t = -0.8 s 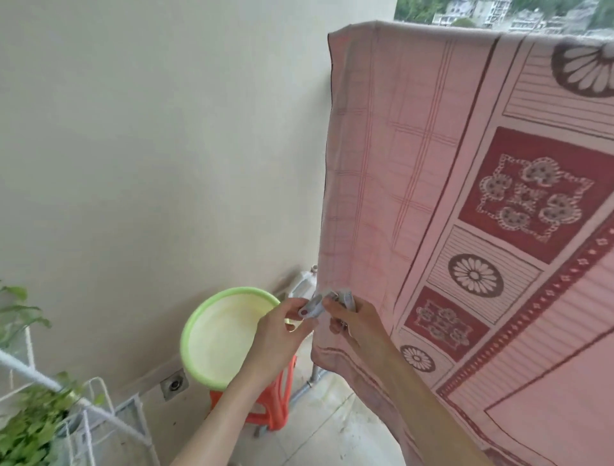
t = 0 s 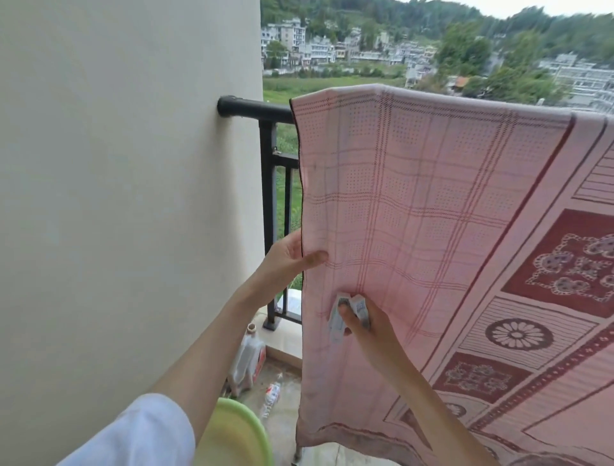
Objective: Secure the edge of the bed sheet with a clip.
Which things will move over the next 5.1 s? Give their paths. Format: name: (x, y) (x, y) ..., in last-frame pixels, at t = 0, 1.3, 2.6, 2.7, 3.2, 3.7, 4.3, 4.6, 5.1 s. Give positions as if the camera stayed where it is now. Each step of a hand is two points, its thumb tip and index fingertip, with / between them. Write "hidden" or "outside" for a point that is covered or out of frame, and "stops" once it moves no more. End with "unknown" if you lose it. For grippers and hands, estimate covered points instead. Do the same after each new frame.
grey plastic clip: (339, 313) (290, 302) (266, 271) (271, 268) (290, 258) stops
grey plastic clip: (361, 309) (309, 307) (277, 299) (281, 296) (291, 285) (316, 348) (317, 364) (301, 384) (283, 366)
left hand: (332, 255)/(329, 232) (306, 276)/(296, 273) (312, 236)/(304, 234) (311, 235)/(303, 233) (306, 234)/(298, 235) (295, 326)/(309, 293) (303, 332)/(307, 331) (304, 339)/(298, 341) (299, 333)/(290, 334)
right hand: (340, 304)/(334, 302) (287, 294)/(283, 299) (254, 285)/(248, 291) (252, 277)/(253, 283) (262, 269)/(274, 261) (299, 335)/(297, 343) (306, 368)/(302, 375) (291, 395)/(291, 393) (275, 376)/(268, 372)

